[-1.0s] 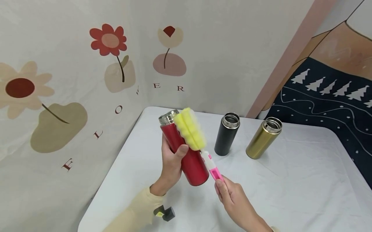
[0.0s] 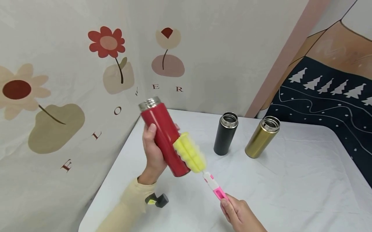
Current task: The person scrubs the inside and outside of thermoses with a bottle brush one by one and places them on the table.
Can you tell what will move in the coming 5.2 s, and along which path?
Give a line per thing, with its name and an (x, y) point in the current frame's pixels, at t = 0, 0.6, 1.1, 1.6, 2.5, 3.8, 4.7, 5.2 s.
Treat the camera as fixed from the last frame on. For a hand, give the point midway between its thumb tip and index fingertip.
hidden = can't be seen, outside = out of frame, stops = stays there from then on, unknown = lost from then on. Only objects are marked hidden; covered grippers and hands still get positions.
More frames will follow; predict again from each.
red thermos: (166, 138) (183, 151) (162, 137) (140, 126) (142, 127) (142, 129) (152, 132) (150, 133)
pink bottle brush with yellow sponge: (208, 178) (208, 152) (205, 170) (218, 176) (203, 172) (205, 183) (201, 186) (211, 184)
left hand: (154, 120) (178, 133) (151, 120) (123, 111) (122, 116) (123, 124) (135, 126) (135, 127)
right hand: (218, 208) (212, 185) (216, 200) (228, 202) (217, 199) (223, 210) (220, 212) (229, 211)

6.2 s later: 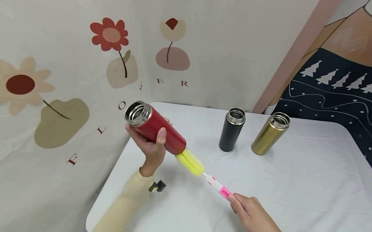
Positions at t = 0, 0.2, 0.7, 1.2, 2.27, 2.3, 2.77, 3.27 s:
red thermos: (157, 128) (154, 123) (136, 137) (134, 144) stops
pink bottle brush with yellow sponge: (212, 180) (217, 183) (230, 174) (231, 173) (249, 170) (249, 170) (254, 172) (273, 170)
left hand: (145, 120) (146, 116) (129, 129) (127, 136) (119, 147) (119, 148) (143, 155) (204, 128)
right hand: (228, 206) (231, 206) (242, 198) (244, 196) (267, 187) (267, 187) (275, 185) (302, 186)

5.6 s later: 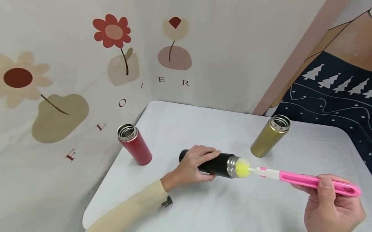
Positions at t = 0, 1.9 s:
black thermos: (209, 164) (199, 162)
left hand: (213, 163) (205, 163)
right hand: (323, 174) (314, 173)

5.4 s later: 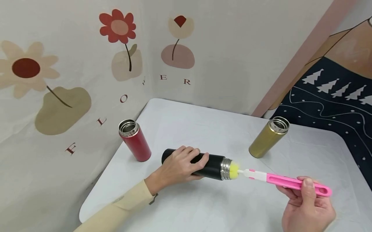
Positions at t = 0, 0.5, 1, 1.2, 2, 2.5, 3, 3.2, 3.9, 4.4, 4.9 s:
pink bottle brush with yellow sponge: (265, 177) (243, 178) (276, 179) (280, 180) (244, 176) (250, 180) (273, 179) (276, 177) (244, 178) (266, 179) (279, 180)
black thermos: (198, 164) (208, 170) (196, 166) (196, 166) (205, 170) (202, 171) (194, 167) (192, 163) (206, 172) (198, 168) (194, 167)
left hand: (202, 165) (211, 168) (202, 167) (199, 166) (207, 170) (204, 170) (199, 167) (196, 164) (209, 171) (199, 167) (200, 167)
right hand: (302, 176) (266, 178) (313, 178) (317, 178) (274, 176) (281, 180) (311, 178) (312, 177) (262, 176) (304, 178) (312, 179)

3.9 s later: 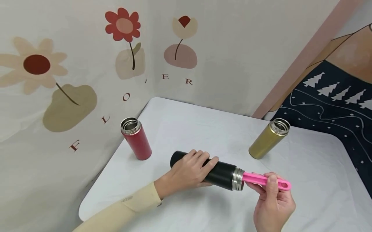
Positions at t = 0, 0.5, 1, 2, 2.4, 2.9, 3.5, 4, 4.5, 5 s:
pink bottle brush with yellow sponge: (245, 177) (267, 178) (279, 180) (251, 176) (276, 179) (273, 178) (244, 178) (265, 183) (279, 183) (248, 183)
black thermos: (208, 171) (199, 166) (196, 166) (200, 167) (196, 164) (196, 161) (208, 168) (204, 170) (199, 169) (202, 172)
left hand: (211, 170) (201, 166) (202, 166) (209, 168) (204, 164) (204, 163) (217, 173) (205, 171) stops
right hand: (263, 175) (304, 178) (312, 179) (277, 176) (315, 181) (309, 180) (264, 178) (298, 185) (312, 184) (280, 184)

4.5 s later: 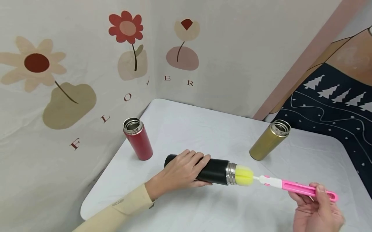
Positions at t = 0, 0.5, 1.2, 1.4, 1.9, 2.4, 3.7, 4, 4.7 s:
pink bottle brush with yellow sponge: (280, 184) (249, 183) (268, 186) (272, 186) (256, 183) (247, 185) (260, 186) (248, 185) (257, 185)
black thermos: (201, 169) (203, 172) (199, 173) (198, 173) (200, 171) (202, 177) (199, 176) (200, 178) (197, 176)
left hand: (205, 170) (206, 171) (204, 172) (201, 172) (204, 172) (208, 178) (203, 177) stops
right hand: (313, 185) (281, 184) (302, 186) (306, 186) (284, 183) (278, 184) (296, 185) (280, 182) (294, 183)

